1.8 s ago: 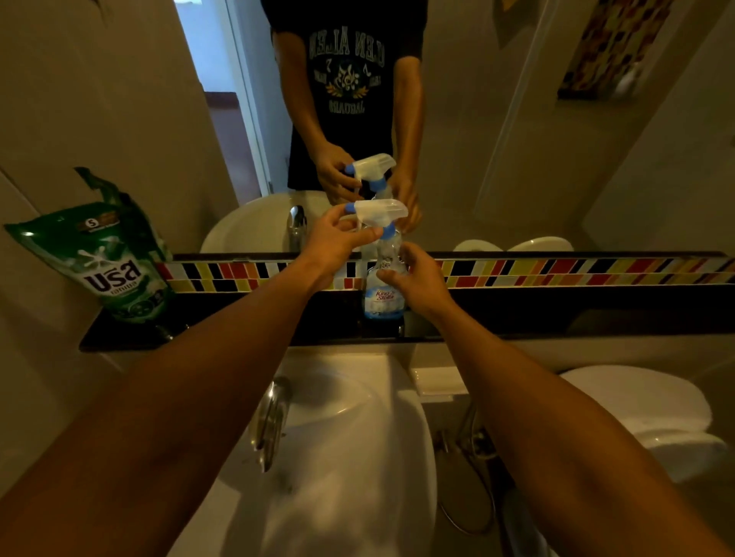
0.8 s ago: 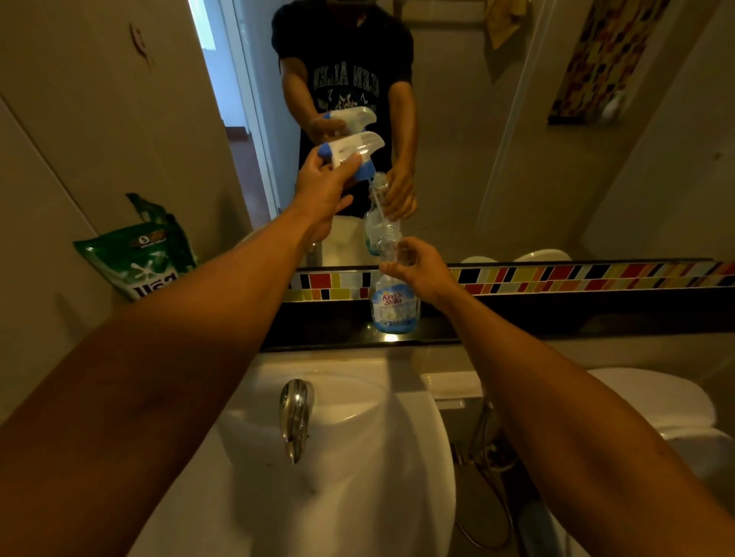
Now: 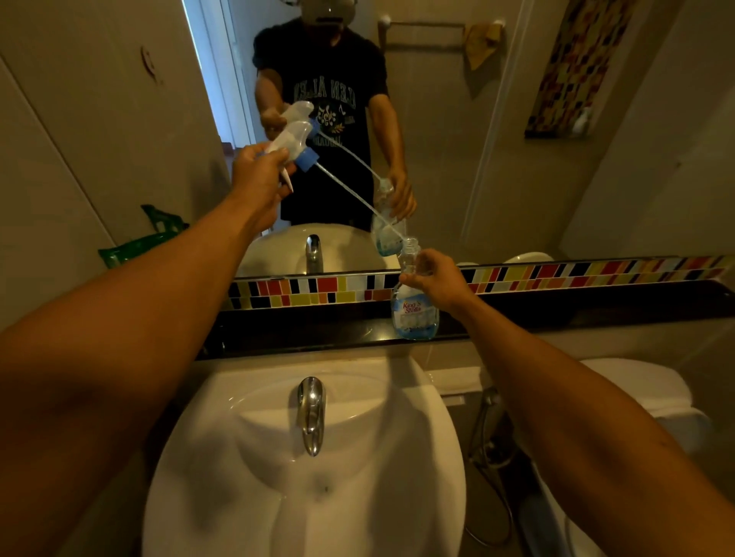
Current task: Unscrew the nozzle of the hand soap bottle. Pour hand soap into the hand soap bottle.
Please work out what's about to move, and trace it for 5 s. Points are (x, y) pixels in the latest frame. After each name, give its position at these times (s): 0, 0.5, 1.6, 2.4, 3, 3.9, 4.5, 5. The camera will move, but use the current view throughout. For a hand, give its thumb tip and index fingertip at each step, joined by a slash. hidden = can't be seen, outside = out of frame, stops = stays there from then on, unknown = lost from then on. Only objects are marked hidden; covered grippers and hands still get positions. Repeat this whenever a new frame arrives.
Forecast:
clear bottle with blue label: (415, 301) (408, 291) (346, 302) (340, 299) stops
white and blue spray nozzle with tube: (294, 142) (272, 201) (284, 304) (292, 314) hidden hidden (279, 311) hidden
green soap refill pouch: (132, 254) (132, 254) (132, 254) (132, 254) (132, 254) (163, 283) (189, 287) (269, 267)
left hand: (285, 152)/(281, 146) (265, 215)/(272, 211) (282, 321)/(281, 316) (285, 328)/(283, 328) (197, 316)/(189, 305) (125, 286)/(128, 282) (154, 273)/(158, 274) (238, 231)/(245, 231)
right hand: (401, 276)/(410, 260) (400, 265)/(411, 253) (342, 286)/(347, 269) (336, 292)/(345, 264) (273, 298)/(273, 287) (198, 274)/(193, 270) (228, 275)/(222, 278) (261, 309)/(291, 272)

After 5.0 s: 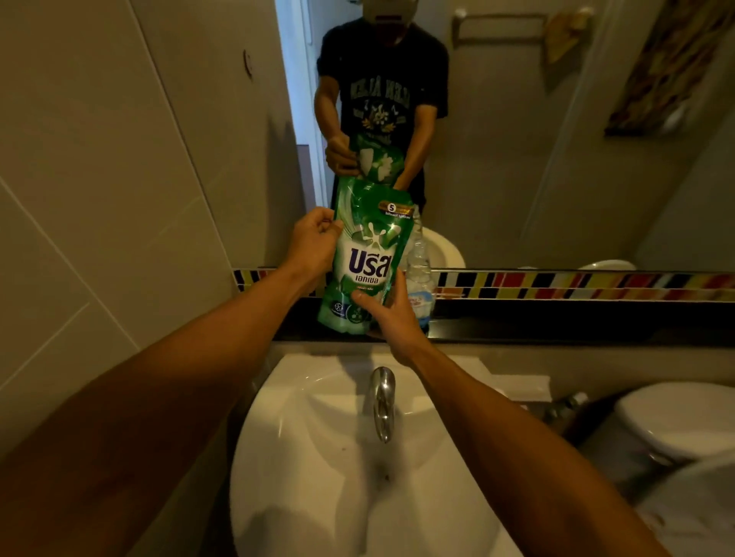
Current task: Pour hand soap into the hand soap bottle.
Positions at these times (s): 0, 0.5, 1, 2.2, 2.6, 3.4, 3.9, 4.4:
left hand: (340, 221)/(345, 222) (359, 220)/(361, 216) (364, 216)/(366, 204) (365, 207)/(367, 197) (367, 205)/(369, 193) (366, 201)/(368, 190) (368, 198)/(368, 187) (367, 194)/(369, 184)
right hand: (354, 296)/(379, 264) (363, 296)/(403, 263) (358, 289)/(399, 264) (353, 277)/(386, 257) (353, 277)/(384, 254) (350, 270)/(379, 251) stops

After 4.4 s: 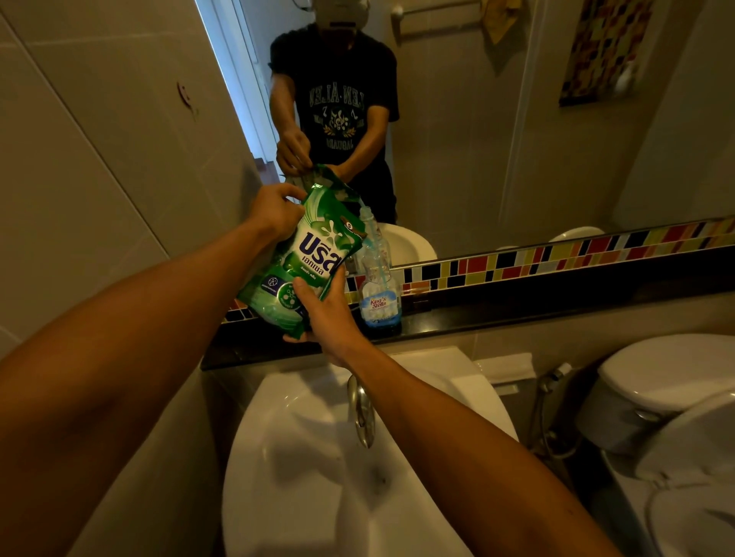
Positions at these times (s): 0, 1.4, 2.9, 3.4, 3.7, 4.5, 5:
green soap refill pouch: (307, 257) (306, 252) (307, 248) (309, 248) (321, 262) (336, 294) (286, 298)
left hand: (303, 207)/(305, 196) (303, 200)/(306, 190) (306, 197)/(309, 185) (309, 197)/(311, 186) (308, 215)/(310, 204) (303, 275)/(307, 270) (249, 288)/(250, 283)
right hand: (292, 283)/(324, 257) (293, 278)/(323, 254) (292, 273)/(323, 251) (295, 274)/(326, 253) (306, 288)/(336, 262) (360, 304)/(358, 297) (319, 295)/(310, 293)

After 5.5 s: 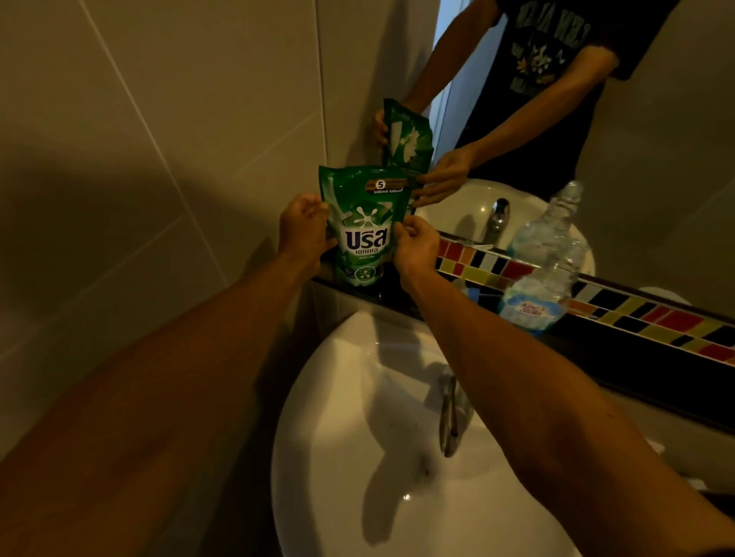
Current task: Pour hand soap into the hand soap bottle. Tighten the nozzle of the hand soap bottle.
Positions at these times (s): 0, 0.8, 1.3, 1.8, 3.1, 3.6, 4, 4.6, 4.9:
clear bottle with blue label: (540, 295) (540, 295) (540, 295) (540, 295) (580, 313) (572, 361) (565, 366) (535, 351) (531, 344)
white and blue spray nozzle with tube: (470, 294) (470, 294) (470, 294) (468, 295) (452, 215) (432, 122) (432, 113) (547, 160) (565, 208)
left hand: (326, 209)/(330, 205) (326, 229)/(311, 221) (420, 296)/(405, 276) (472, 303)/(459, 281) (460, 224)/(444, 207) (442, 139)/(424, 106) (441, 131)/(429, 95) (541, 183)/(552, 130) (559, 226)/(571, 180)
right hand: (398, 227)/(392, 224) (384, 237)/(388, 226) (461, 303)/(482, 287) (549, 302)/(596, 281) (599, 284)/(615, 258) (574, 325)/(601, 287) (556, 332)/(581, 289) (533, 315)/(554, 269) (530, 307)/(555, 260)

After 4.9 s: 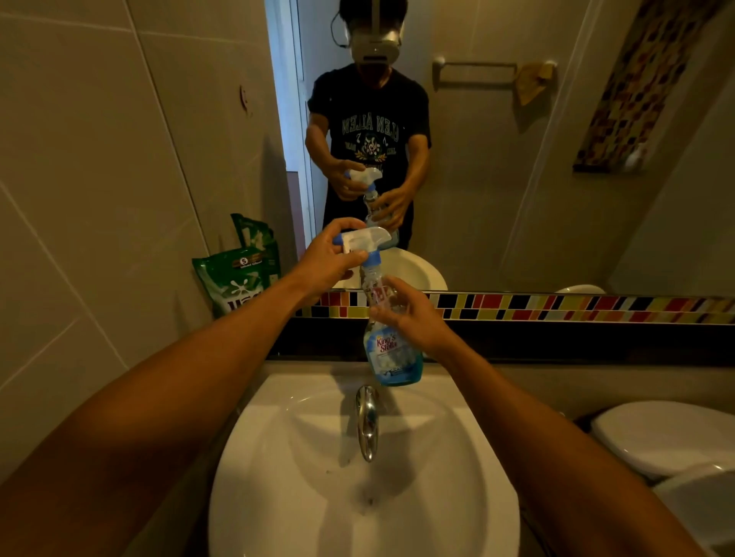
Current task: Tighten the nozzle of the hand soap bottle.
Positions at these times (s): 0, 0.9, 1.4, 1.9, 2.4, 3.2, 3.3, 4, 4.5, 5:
clear bottle with blue label: (389, 338) (387, 339) (387, 341) (386, 341) (382, 340) (380, 340) (380, 340) (380, 342) stops
white and blue spray nozzle with tube: (365, 242) (361, 242) (360, 243) (359, 242) (357, 241) (354, 240) (355, 240) (355, 242) stops
left hand: (368, 254)/(364, 227) (368, 259)/(360, 228) (371, 256)/(359, 228) (374, 256)/(358, 226) (372, 255)/(356, 227) (372, 253)/(351, 226) (368, 255)/(350, 225) (367, 255)/(349, 228) (368, 256)/(346, 227) (369, 260)/(344, 231)
right hand: (373, 309)/(382, 276) (369, 304)/(375, 273) (367, 305)/(374, 273) (366, 303)/(372, 272) (363, 303)/(370, 272) (362, 302)/(369, 271) (362, 302)/(369, 270) (361, 304)/(369, 272) (358, 303)/(366, 271) (356, 305)/(362, 276)

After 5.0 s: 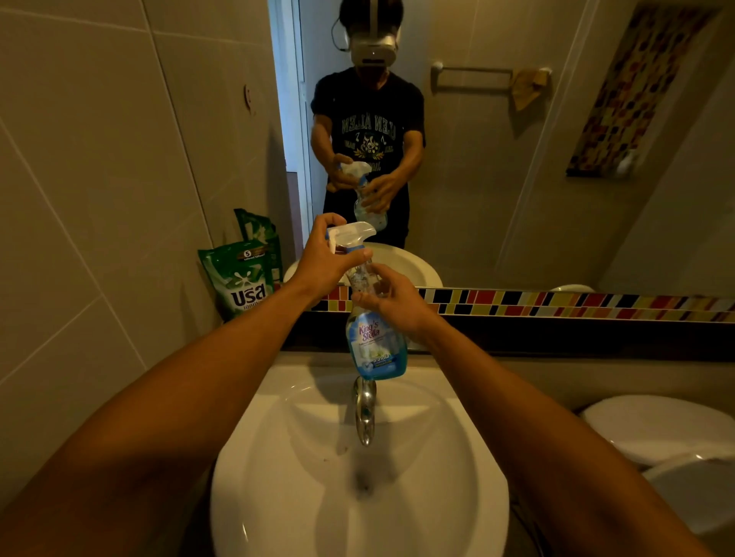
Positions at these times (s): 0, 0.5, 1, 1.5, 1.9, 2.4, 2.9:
clear bottle with blue label: (374, 331) (375, 331) (380, 332) (409, 318) (430, 303) (450, 306) (451, 306)
white and blue spray nozzle with tube: (351, 235) (356, 233) (365, 242) (409, 253) (437, 251) (452, 254) (452, 255)
left hand: (369, 251)/(345, 224) (370, 251)/(357, 220) (378, 258)/(366, 228) (373, 292)/(376, 286) (416, 316)/(417, 307) (436, 314)/(431, 304) (437, 315)/(430, 305)
right hand: (356, 294)/(362, 267) (360, 295)/(365, 267) (368, 302)/(368, 279) (400, 296)/(404, 283) (428, 287)/(430, 271) (448, 287)/(448, 268) (451, 289)/(451, 269)

